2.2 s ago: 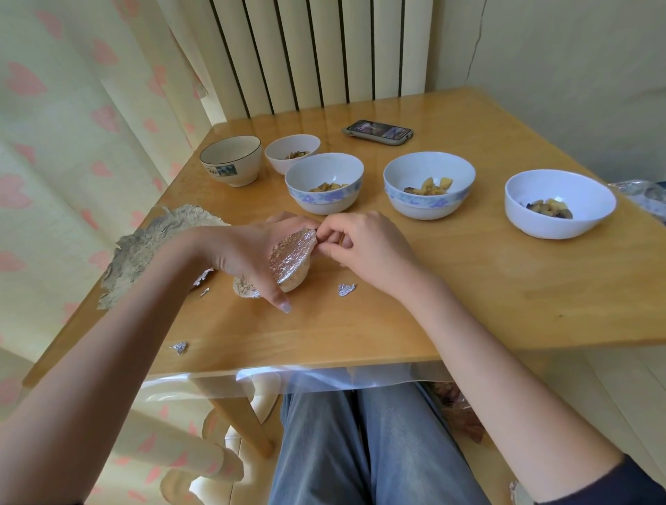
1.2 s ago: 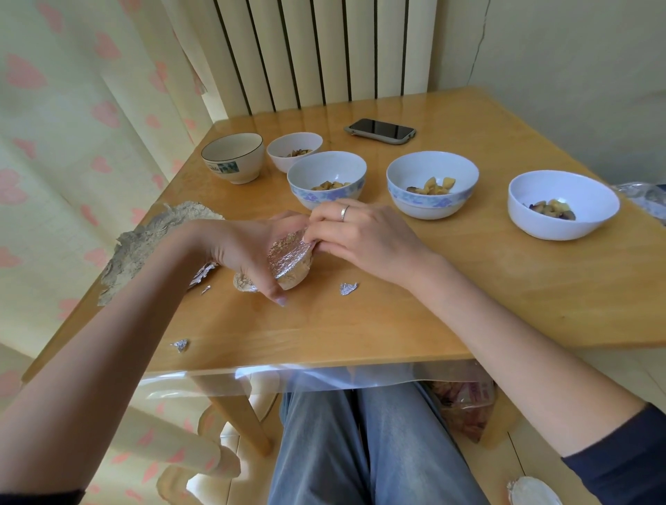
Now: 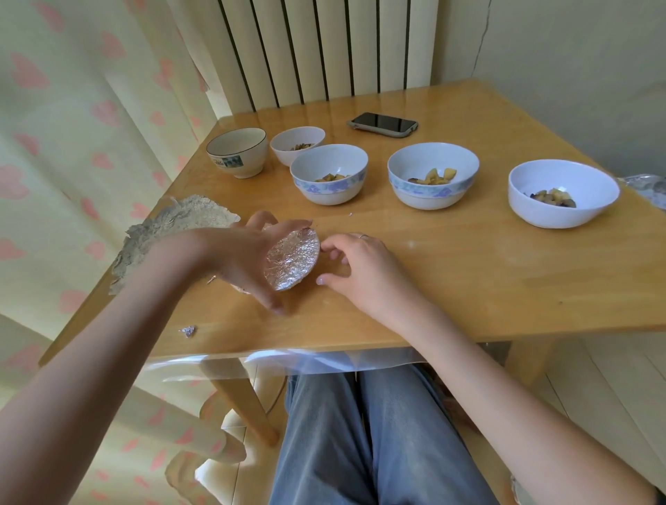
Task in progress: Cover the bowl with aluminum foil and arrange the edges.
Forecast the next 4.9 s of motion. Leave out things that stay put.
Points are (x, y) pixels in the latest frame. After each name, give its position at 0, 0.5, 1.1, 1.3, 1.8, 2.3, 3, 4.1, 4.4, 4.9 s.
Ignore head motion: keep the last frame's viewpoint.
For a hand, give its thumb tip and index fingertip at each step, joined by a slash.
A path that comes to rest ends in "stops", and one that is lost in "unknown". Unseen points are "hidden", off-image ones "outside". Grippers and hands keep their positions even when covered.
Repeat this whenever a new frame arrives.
small foil-covered bowl: (285, 259) (273, 259) (275, 259) (277, 259) (334, 235) (335, 237) (339, 236) (336, 248) (341, 257) (318, 247)
left hand: (282, 316)/(315, 219) (203, 214)/(247, 221) (219, 218)/(266, 223) (206, 225)/(254, 228) (257, 216)/(303, 223) (323, 283)/(340, 196) (325, 276)/(369, 201) (323, 294)/(370, 220) (314, 295)/(373, 230) (253, 195)/(289, 206)
right hand: (313, 275)/(315, 244) (320, 208)/(309, 218) (302, 210)/(287, 225) (332, 207)/(317, 217) (353, 172)/(346, 189) (379, 258)/(388, 254) (334, 263)/(361, 240) (337, 247)/(373, 220) (385, 235)/(405, 224) (366, 200)/(355, 195)

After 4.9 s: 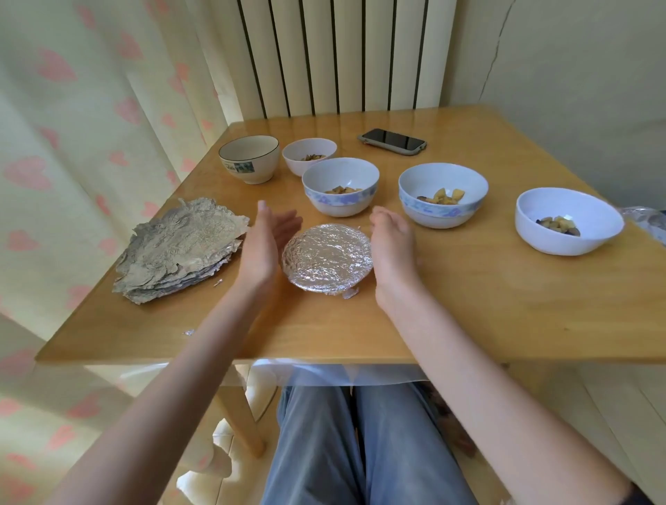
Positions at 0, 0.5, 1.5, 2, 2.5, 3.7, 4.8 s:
small foil-covered bowl: (327, 258) (327, 258) (317, 248) (316, 245) (315, 247) (327, 249) (333, 255)
left hand: (266, 203)/(299, 216) (280, 205)/(301, 218) (312, 301)/(345, 221) (313, 300)/(345, 216) (314, 301)/(346, 218) (325, 300)/(353, 218) (323, 300)/(369, 227)
right hand: (377, 215)/(367, 209) (363, 214)/(353, 218) (332, 270)/(335, 268) (306, 274)/(330, 252) (320, 265)/(331, 261) (331, 265)/(343, 260) (341, 275)/(369, 256)

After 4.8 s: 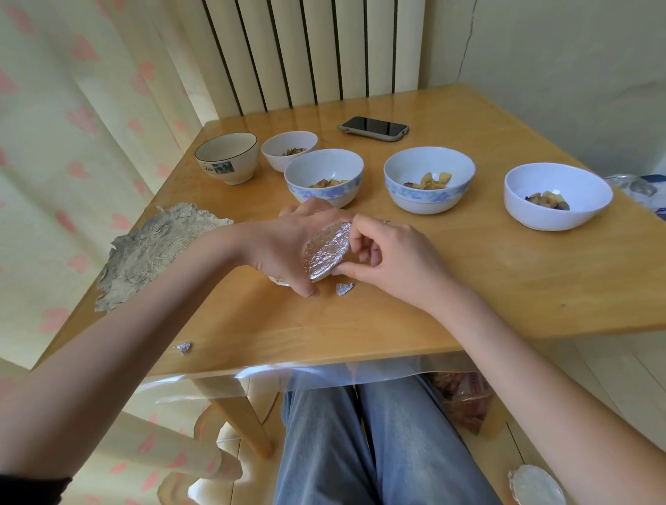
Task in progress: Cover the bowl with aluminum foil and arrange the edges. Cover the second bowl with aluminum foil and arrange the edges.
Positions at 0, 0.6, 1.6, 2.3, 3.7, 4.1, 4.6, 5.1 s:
small foil-covered bowl: (324, 252) (335, 261) (332, 259) (323, 254) (480, 118) (467, 146) (471, 141) (471, 141)
plain white bowl of potatoes: (557, 196) (557, 196) (557, 196) (557, 196) (557, 196) (557, 196) (553, 197) (317, 242)
left hand: (317, 299)/(358, 220) (318, 298)/(371, 237) (322, 310)/(376, 231) (264, 215)/(309, 224) (425, 75)/(439, 113) (426, 113)/(430, 142) (529, 175)/(522, 143) (267, 237)/(260, 208)
right hand: (333, 272)/(360, 251) (341, 281)/(381, 266) (337, 288)/(377, 296) (334, 209)/(312, 217) (520, 84)/(494, 113) (500, 118)/(488, 138) (576, 175)/(565, 188) (354, 211)/(339, 226)

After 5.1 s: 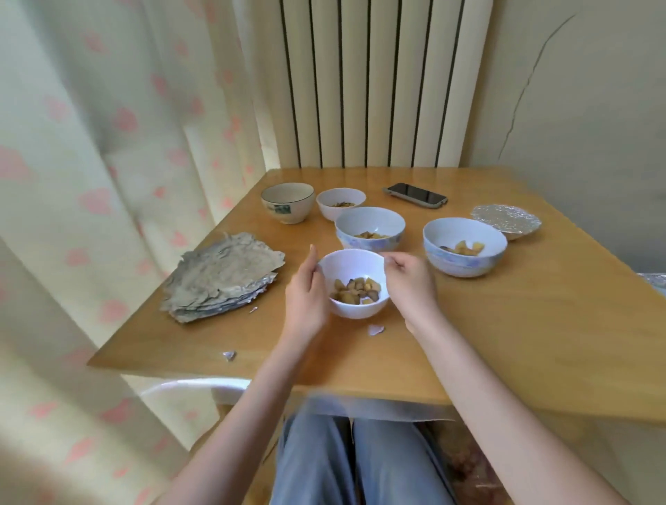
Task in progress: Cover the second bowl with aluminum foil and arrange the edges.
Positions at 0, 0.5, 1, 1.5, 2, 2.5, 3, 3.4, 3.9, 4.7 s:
plain white bowl of potatoes: (355, 283) (337, 289) (337, 289) (337, 289) hidden hidden hidden hidden hidden hidden
aluminum foil sheet: (225, 268) (225, 268) (227, 269) (227, 250) (333, 291) (349, 305) (351, 306) (349, 303) (348, 303) (356, 306)
left hand: (313, 272)/(311, 247) (281, 275)/(275, 266) (265, 254)/(269, 256) (193, 238)/(188, 243) (284, 259)/(280, 255) (308, 277)/(291, 258) (301, 277)/(304, 265) (328, 280)/(308, 271) (330, 290)/(309, 276) (369, 322)/(331, 247)
right hand: (391, 263)/(375, 273) (375, 260)/(369, 253) (383, 258)/(372, 255) (385, 257)/(377, 249) (324, 240)/(337, 223) (360, 255)/(355, 249) (360, 256)/(349, 249) (357, 253)/(352, 265) (358, 253)/(368, 278) (336, 254)/(330, 253)

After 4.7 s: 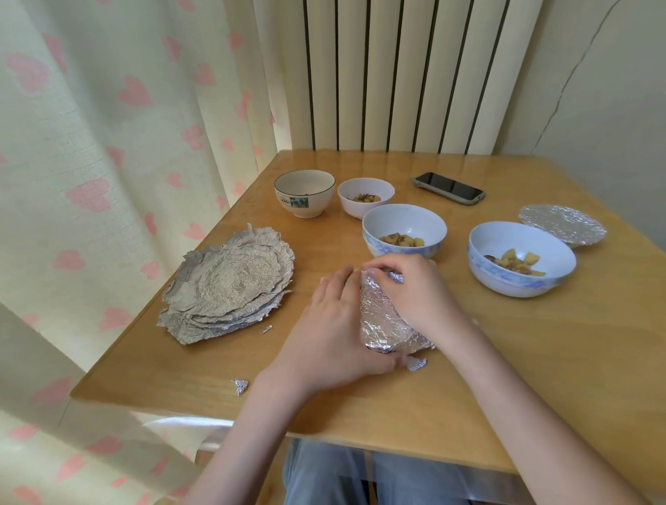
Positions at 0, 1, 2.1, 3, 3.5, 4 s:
left hand: (420, 364)/(366, 258) (351, 267)/(364, 262) (347, 262)/(361, 283) (425, 359)/(370, 256) (405, 378)/(400, 263) (418, 370)/(372, 265)
right hand: (370, 266)/(362, 263) (377, 259)/(370, 278) (394, 260)/(392, 276) (396, 271)/(374, 270) (412, 278)/(398, 274) (404, 278)/(380, 267)

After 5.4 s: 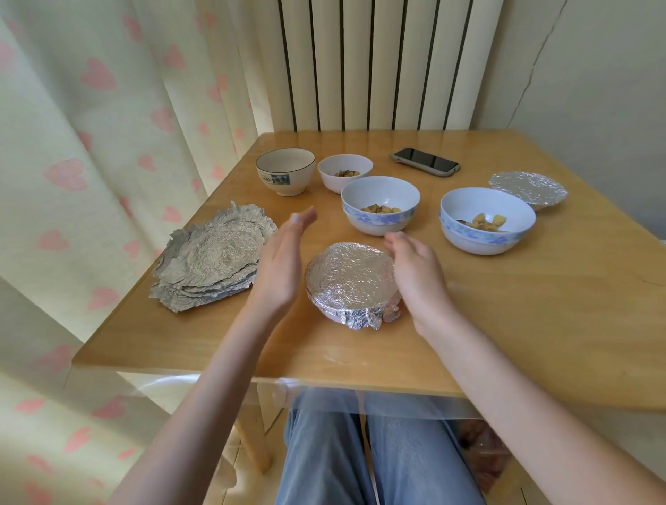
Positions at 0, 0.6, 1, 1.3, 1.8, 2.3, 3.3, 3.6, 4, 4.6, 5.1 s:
aluminum foil sheet: (352, 279) (353, 278) (354, 278) (355, 279) (356, 280) (357, 281) (354, 282) (354, 283) (353, 284) (359, 288) (370, 287)
left hand: (297, 213)/(319, 207) (322, 223)/(347, 231) (357, 326)/(347, 235) (354, 332)/(349, 237) (370, 332)/(335, 236) (380, 326)/(315, 226) (311, 239)/(346, 259) (298, 244)/(330, 262) (302, 241)/(338, 262) (349, 269)/(328, 207) (365, 323)/(402, 273)
right hand: (399, 232)/(383, 246) (376, 237)/(378, 266) (370, 288)/(376, 240) (364, 304)/(367, 250) (386, 286)/(401, 257) (404, 255)/(391, 248) (377, 235)/(366, 264) (377, 232)/(363, 260) (358, 214)/(334, 228) (422, 209)/(388, 222) (424, 257)/(410, 247)

